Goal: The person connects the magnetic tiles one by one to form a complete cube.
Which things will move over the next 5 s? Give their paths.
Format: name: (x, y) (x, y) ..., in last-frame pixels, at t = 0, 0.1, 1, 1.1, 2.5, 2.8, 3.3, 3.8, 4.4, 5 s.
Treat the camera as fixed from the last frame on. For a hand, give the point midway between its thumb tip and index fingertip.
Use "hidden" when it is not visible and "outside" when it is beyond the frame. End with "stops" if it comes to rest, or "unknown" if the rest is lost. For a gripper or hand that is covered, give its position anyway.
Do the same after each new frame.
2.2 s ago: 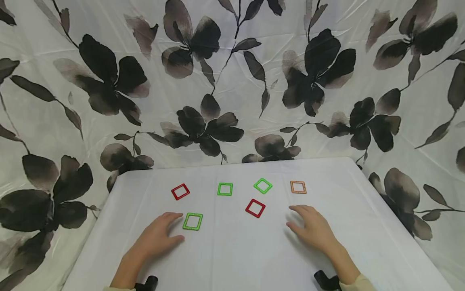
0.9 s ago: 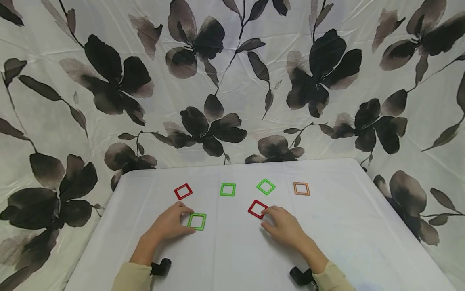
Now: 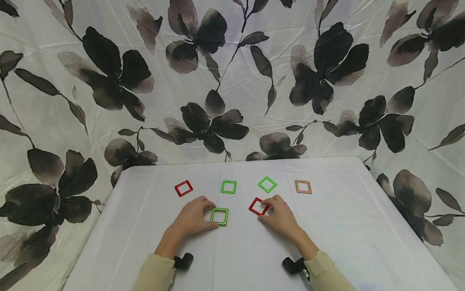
green square magnetic tile: (219, 216) (222, 217) (226, 219) stops
red square magnetic tile: (259, 207) (259, 207) (257, 207) (258, 207) (233, 203) (231, 204) (229, 205) stops
right hand: (253, 210) (254, 208) (255, 205) (257, 204) (233, 200) (230, 201) stops

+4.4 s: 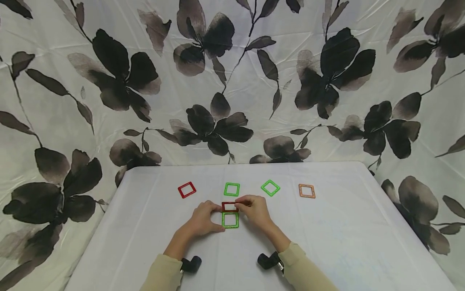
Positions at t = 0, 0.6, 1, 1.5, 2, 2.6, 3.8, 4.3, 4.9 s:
green square magnetic tile: (230, 220) (232, 221) (234, 222) (235, 223) (238, 223) (239, 222) (240, 218) stops
left hand: (218, 219) (218, 216) (217, 216) (219, 218) (223, 221) (223, 222) (229, 213) stops
right hand: (229, 202) (230, 202) (230, 203) (230, 203) (230, 204) (258, 187) (271, 189) (268, 190) (263, 193)

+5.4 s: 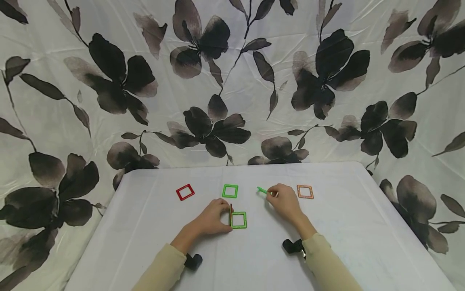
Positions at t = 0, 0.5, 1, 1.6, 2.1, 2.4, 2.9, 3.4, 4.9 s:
green square magnetic tile: (265, 192) (259, 194) (249, 201) (241, 207) (239, 208) (238, 208) (237, 208) (238, 207) (237, 211)
right hand: (260, 193) (257, 192) (247, 198) (240, 202) (238, 202) stops

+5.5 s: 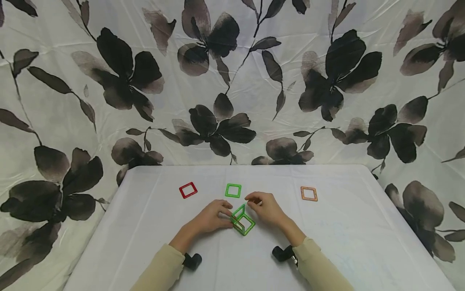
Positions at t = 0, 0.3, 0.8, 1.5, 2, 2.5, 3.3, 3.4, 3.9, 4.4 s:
green square magnetic tile: (233, 190) (233, 190) (233, 190) (247, 195) (255, 204) (261, 211) (253, 211) (252, 211) (248, 212) (248, 212)
right hand: (240, 200) (236, 193) (230, 195) (243, 197) (253, 202) (260, 208) (251, 210) (250, 210) (246, 211) (246, 211)

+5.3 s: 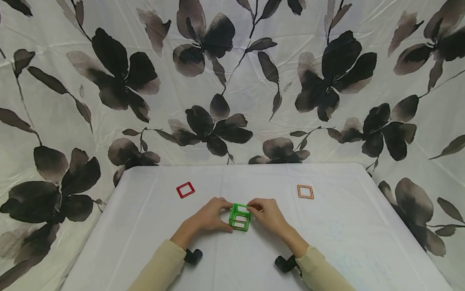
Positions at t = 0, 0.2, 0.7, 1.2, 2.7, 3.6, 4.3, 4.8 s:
right hand: (240, 207) (241, 204) (240, 210) (239, 211) (238, 222) (244, 217) (249, 199) (243, 216)

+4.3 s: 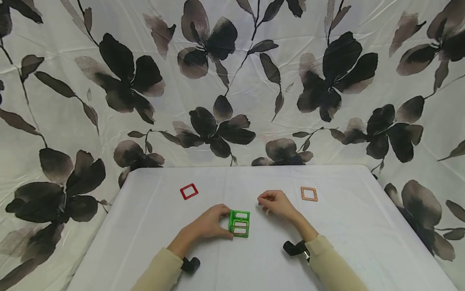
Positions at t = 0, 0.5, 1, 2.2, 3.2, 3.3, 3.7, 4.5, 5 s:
red square magnetic tile: (189, 192) (189, 192) (189, 192) (189, 191) (202, 200) (206, 201) (217, 207) (215, 213) (215, 215)
left hand: (228, 225) (229, 225) (229, 225) (180, 192) (194, 201) (197, 202) (209, 208) (206, 213) (205, 214)
right hand: (252, 199) (246, 216) (240, 221) (240, 221) (240, 220) stops

